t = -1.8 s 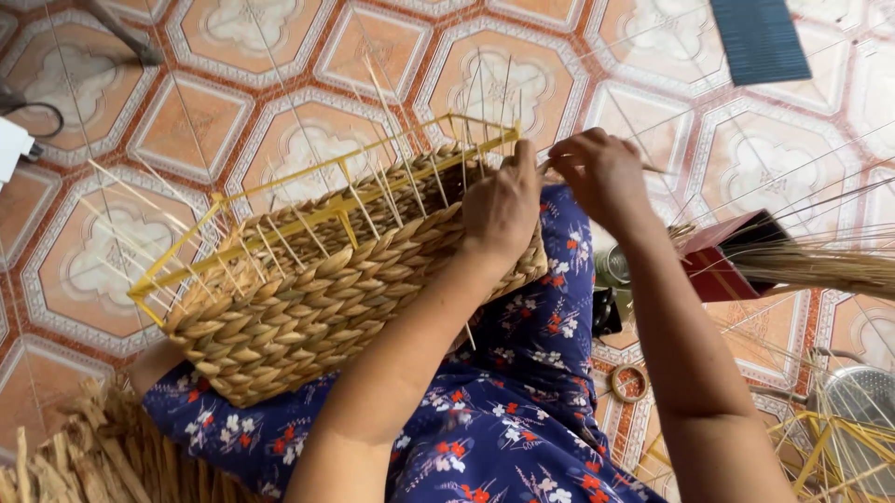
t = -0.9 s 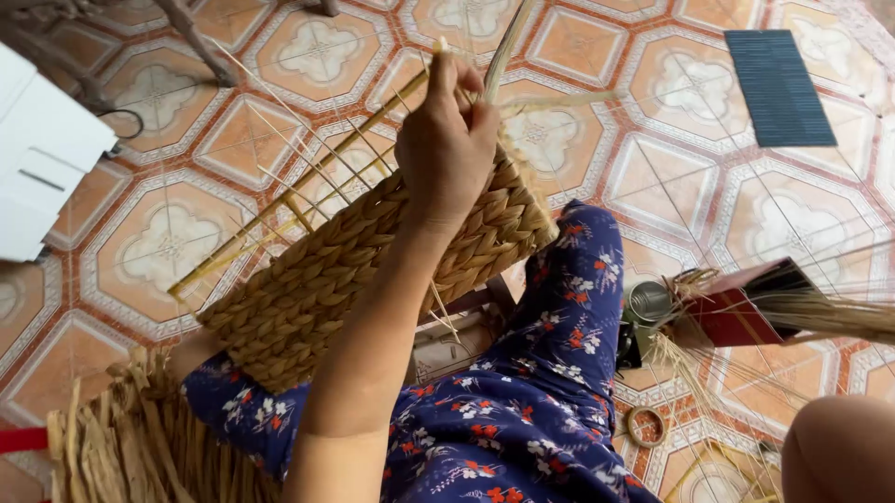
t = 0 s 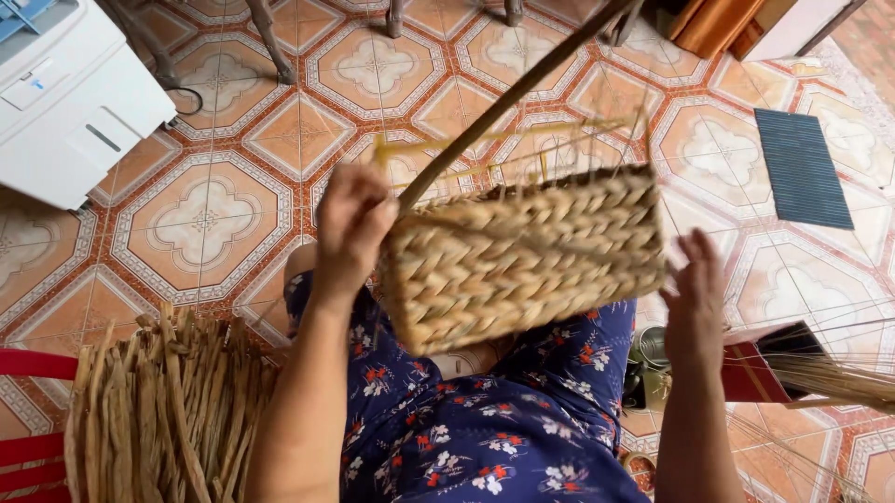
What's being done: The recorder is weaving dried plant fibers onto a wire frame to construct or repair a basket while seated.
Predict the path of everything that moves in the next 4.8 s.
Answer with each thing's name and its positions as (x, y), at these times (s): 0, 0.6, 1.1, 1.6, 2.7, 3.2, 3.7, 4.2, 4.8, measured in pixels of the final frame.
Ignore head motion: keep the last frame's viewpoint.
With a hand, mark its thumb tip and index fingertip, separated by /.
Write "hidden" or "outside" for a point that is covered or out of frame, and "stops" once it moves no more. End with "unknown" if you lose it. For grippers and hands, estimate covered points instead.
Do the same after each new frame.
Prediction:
woven basket with yellow wire frame: (520, 245) (478, 263) (471, 260) (454, 255) (461, 252) (463, 252) (473, 252) (459, 256) (468, 256)
left hand: (390, 206)/(378, 198) (357, 311)/(350, 276) (360, 301)/(353, 287) (358, 286)/(353, 281) (383, 291)/(373, 283) (381, 278)/(375, 277) (374, 281)/(381, 271) (426, 304)/(421, 281) (416, 272)/(408, 276)
right hand: (699, 252)/(699, 232) (622, 313)/(605, 287) (437, 320)/(417, 287) (396, 314)/(390, 279) (420, 295)/(404, 271) (442, 295)/(445, 250) (493, 288)/(511, 272) (504, 304)/(480, 300) (429, 311)/(425, 298)

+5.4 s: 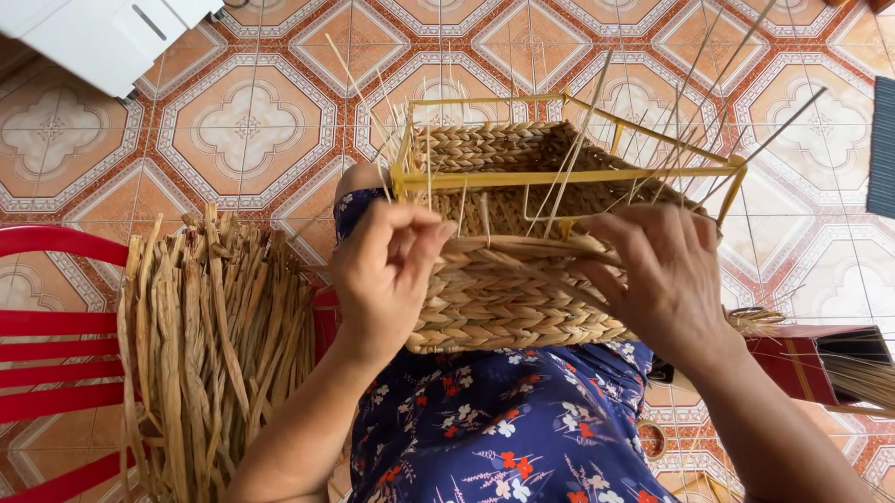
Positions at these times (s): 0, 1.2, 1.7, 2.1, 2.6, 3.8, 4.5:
left hand: (460, 228)/(448, 218) (538, 250)/(536, 242) (510, 255)/(513, 213) (539, 262)/(531, 247) (529, 238)/(524, 227) (547, 267)/(538, 235) (556, 277)/(553, 259)
right hand: (573, 263)/(590, 220) (581, 261)/(607, 241) (586, 326)/(552, 312) (574, 261)/(576, 186) (554, 236)/(558, 222) (584, 335)/(597, 303) (562, 256)/(561, 231)

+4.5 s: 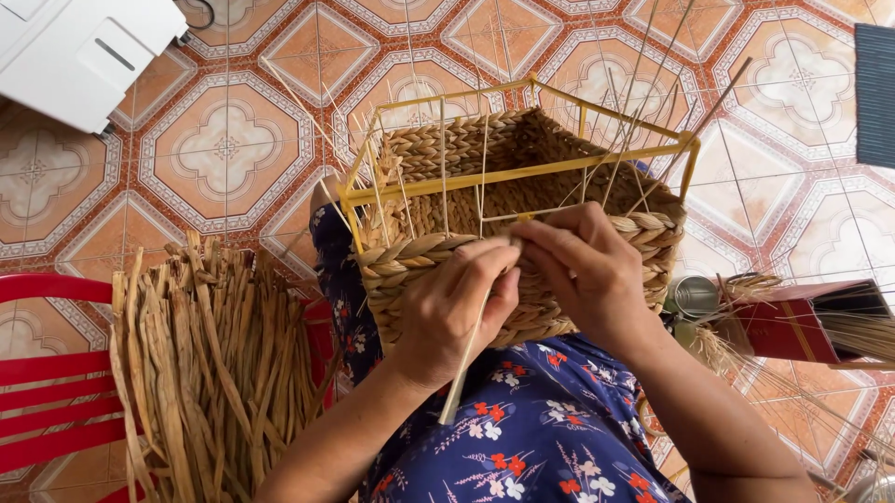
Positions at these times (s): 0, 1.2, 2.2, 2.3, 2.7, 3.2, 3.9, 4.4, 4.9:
woven basket with yellow wire frame: (515, 221) (515, 224) (518, 221) (517, 220) (514, 219) (519, 220) (514, 221) (479, 219) (475, 220)
left hand: (520, 271)/(511, 253) (523, 245)/(513, 237) (518, 241)/(514, 225) (513, 240)/(510, 230) (510, 236)/(508, 231) (517, 247)/(512, 238) (495, 255)/(518, 229) (223, 293)/(220, 290) (247, 306)/(245, 310)
right hand: (526, 248)/(520, 224) (534, 241)/(537, 229) (555, 232)/(557, 225) (554, 232)/(551, 217) (547, 236)/(547, 222) (574, 223)/(574, 221) (615, 238)/(623, 229) (679, 228)/(671, 234) (672, 221)/(670, 221)

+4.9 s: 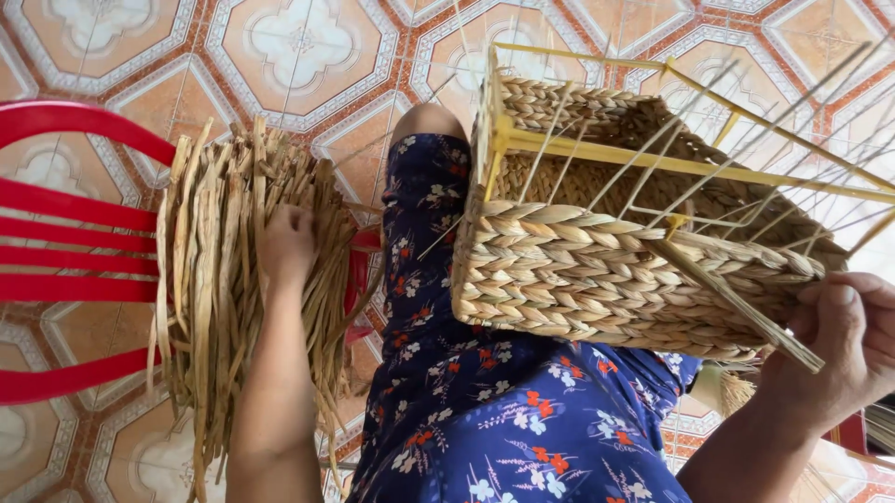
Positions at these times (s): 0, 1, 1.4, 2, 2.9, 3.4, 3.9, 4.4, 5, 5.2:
woven basket with yellow wire frame: (650, 217) (668, 246) (668, 246) (663, 235) (658, 226) (670, 223) (663, 222) (665, 226) (663, 229) (673, 230)
dried water hyacinth strand: (301, 203) (435, 182) (742, 390) (657, 357) (726, 277) (840, 329) (836, 331) (837, 340) (778, 318) (796, 331)
left hand: (308, 218)/(305, 221) (408, 208)/(420, 200) (723, 383)/(721, 365) (655, 323)/(675, 306) (658, 247)/(652, 238) (661, 254)/(664, 240) (655, 252)/(658, 234) (667, 249)/(655, 245) (657, 248)/(647, 244) (648, 262)/(682, 252)
right hand: (847, 285)/(844, 284) outside (790, 422)/(772, 410) outside (693, 270)/(719, 258) (692, 233)/(710, 238) (686, 240)/(686, 233) (705, 251)/(707, 241) (742, 267)/(760, 264) (741, 302)/(750, 288)

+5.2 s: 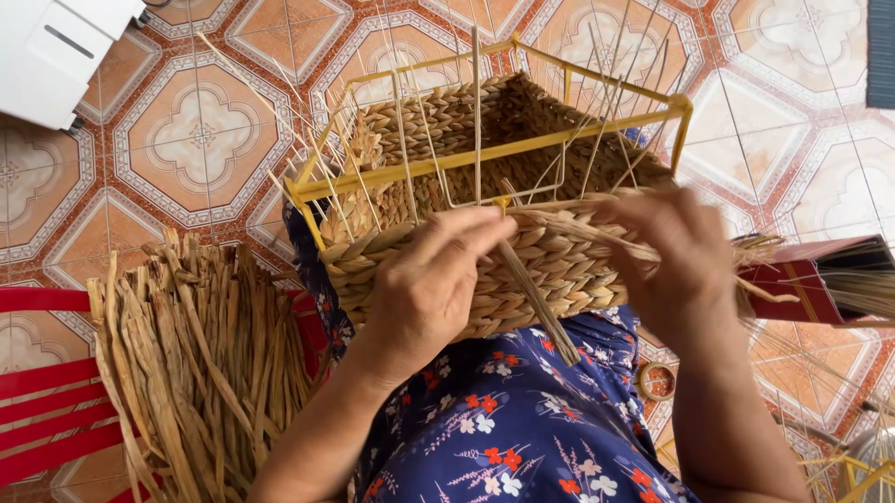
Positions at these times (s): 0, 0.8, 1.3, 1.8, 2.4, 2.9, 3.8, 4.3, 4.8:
dried water hyacinth strand: (629, 249) (553, 284) (557, 269) (550, 273) (547, 274) (584, 308) (587, 314) (563, 285) (554, 265)
left hand: (478, 239)/(496, 220) (516, 225)/(524, 202) (516, 231)/(529, 219) (526, 228)/(521, 218) (526, 219)/(518, 213) (565, 227)/(571, 209) (565, 221)/(566, 206) (526, 203)/(517, 198) (532, 206)/(528, 206)
right hand: (592, 237)/(590, 222) (558, 275)/(561, 259) (542, 217)/(550, 201) (544, 217)/(553, 213) (557, 240)/(556, 230) (605, 217)/(623, 199) (615, 199)/(638, 196) (585, 268)/(622, 225) (550, 280)/(558, 237)

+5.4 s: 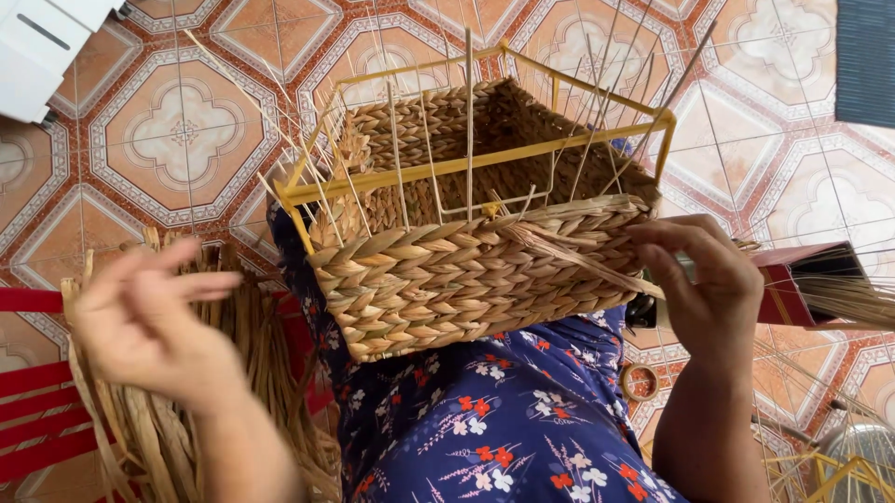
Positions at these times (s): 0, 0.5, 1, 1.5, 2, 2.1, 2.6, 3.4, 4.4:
woven basket with yellow wire frame: (475, 212) (483, 212) (483, 212) (476, 208) (482, 202) (484, 204) (482, 194) (476, 202) (475, 208)
dried water hyacinth strand: (580, 260) (580, 260) (548, 247) (582, 264) (597, 265) (597, 272) (575, 268) (550, 246) (569, 269)
dried water hyacinth strand: hidden (170, 341) (257, 278) (672, 269) (524, 178) (623, 229) (558, 217) (683, 269) (697, 264)
left hand: (142, 260)/(150, 251) (186, 373)/(179, 370) (257, 366)/(270, 360) (458, 352)/(459, 331) (524, 217)/(521, 193) (525, 220)/(524, 202) (506, 250)/(510, 244) (526, 221)/(532, 203) (531, 215)/(525, 205)
right hand: (637, 250)/(635, 234) (641, 238)/(633, 232) (588, 294)/(579, 261) (845, 238)/(815, 243) (786, 232)/(811, 222) (671, 230)/(684, 216) (543, 228)/(536, 194) (543, 266)/(561, 234) (581, 233)/(578, 222)

